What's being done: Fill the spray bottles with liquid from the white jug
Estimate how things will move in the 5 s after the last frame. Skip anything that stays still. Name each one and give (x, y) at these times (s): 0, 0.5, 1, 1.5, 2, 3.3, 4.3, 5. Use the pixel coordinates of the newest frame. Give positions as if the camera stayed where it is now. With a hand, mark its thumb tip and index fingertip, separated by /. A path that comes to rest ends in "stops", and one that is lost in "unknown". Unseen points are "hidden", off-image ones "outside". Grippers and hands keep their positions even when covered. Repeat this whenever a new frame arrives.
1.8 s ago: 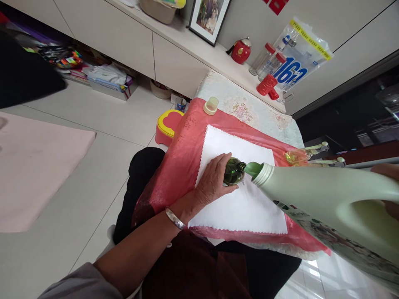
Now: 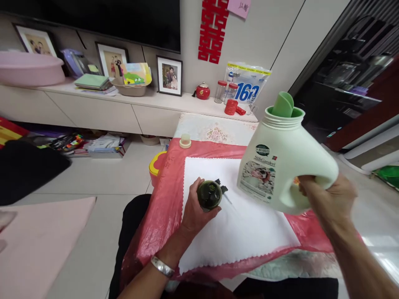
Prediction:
white detergent jug with green spout: (281, 164) (249, 161) (249, 160) (252, 161) stops
black pump head with dip tube: (223, 188) (223, 188) (223, 188) (223, 188) (223, 189) (223, 181) (214, 184) (211, 184)
left hand: (219, 207)/(199, 179) (218, 205)/(198, 179) (216, 205)/(195, 179) (216, 205)/(195, 180) (218, 208)/(198, 181) (222, 211)/(207, 182) (210, 210)/(202, 184) (220, 191)/(206, 185)
right hand: (302, 175)/(305, 179) (264, 167)/(266, 171) (261, 176)/(263, 168) (236, 193)/(235, 188) (225, 195)/(226, 193) (222, 190)/(218, 186) (212, 197)/(213, 188) (215, 200)/(216, 185)

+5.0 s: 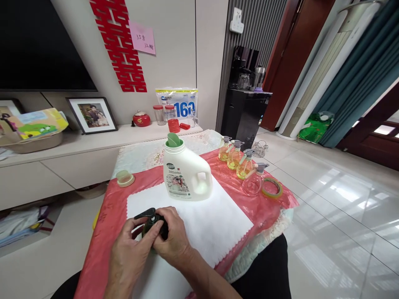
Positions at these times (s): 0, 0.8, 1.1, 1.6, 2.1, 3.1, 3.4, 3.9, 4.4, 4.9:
dark green round bottle: (156, 229) (155, 230) (155, 229) (155, 231) (156, 229) (157, 231) (157, 231) (156, 231) (162, 229) (229, 201)
black pump head with dip tube: (149, 216) (151, 214) (151, 213) (151, 213) (153, 213) (153, 217) (153, 218) (150, 217) (164, 211) (239, 186)
left hand: (158, 220)/(147, 220) (157, 223)/(151, 219) (159, 222)/(148, 217) (158, 222)/(151, 216) (156, 222)/(150, 216) (155, 226)/(157, 218) (157, 225)/(154, 217) (155, 223)/(153, 218) (144, 235)/(140, 221) (155, 251)/(155, 237)
right hand: (154, 233)/(153, 215) (153, 238)/(155, 214) (152, 237)/(155, 215) (152, 238)/(155, 215) (152, 239)/(155, 215) (154, 237)/(155, 214) (154, 238)/(157, 214) (150, 243)/(155, 214) (153, 253)/(162, 208) (219, 207)/(232, 190)

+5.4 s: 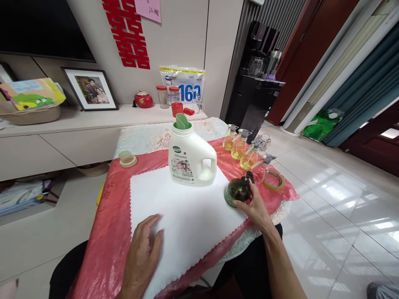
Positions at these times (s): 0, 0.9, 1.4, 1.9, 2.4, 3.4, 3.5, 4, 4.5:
dark green round bottle: (238, 191) (248, 188) (248, 186) (247, 190) stops
black pump head with dip tube: (249, 177) (261, 174) stops
left hand: (160, 230)/(159, 217) (159, 230)/(159, 218) (159, 230)/(159, 218) (160, 230)/(160, 218) (161, 244)/(169, 225) (152, 256)/(151, 221) (154, 257)/(151, 221) (154, 256)/(155, 222) (155, 257)/(157, 220)
right hand: (233, 199)/(243, 180) (240, 190)/(264, 177) (239, 188)/(259, 178) (252, 199)/(269, 188) (170, 266)/(169, 239) (197, 231)/(196, 203) (197, 232)/(194, 203) (197, 234)/(193, 205) (198, 236)/(194, 207)

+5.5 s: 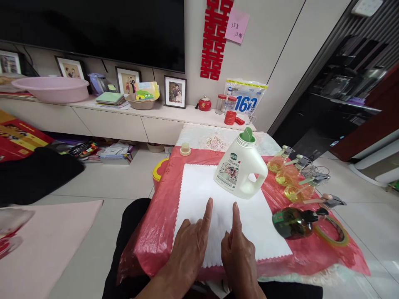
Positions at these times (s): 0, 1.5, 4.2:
dark green round bottle: (292, 223) (293, 223) (236, 222)
black pump head with dip tube: (320, 213) (320, 213) (243, 207)
left hand: (197, 231)/(208, 203) (204, 228)/(214, 201) (242, 219)/(249, 216)
right hand: (233, 235)/(236, 206) (282, 220)/(318, 225) unknown

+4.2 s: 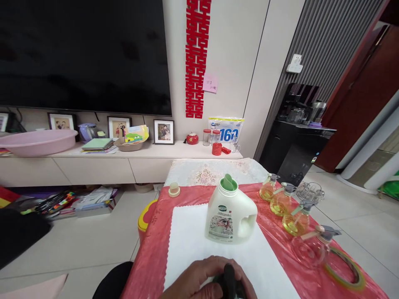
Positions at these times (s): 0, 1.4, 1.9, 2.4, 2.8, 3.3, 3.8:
dark green round bottle: (229, 291) hidden hidden (269, 254) (267, 195) (255, 186) (250, 182)
black pump head with dip tube: (229, 275) hidden (196, 244) (189, 235) (187, 239) stops

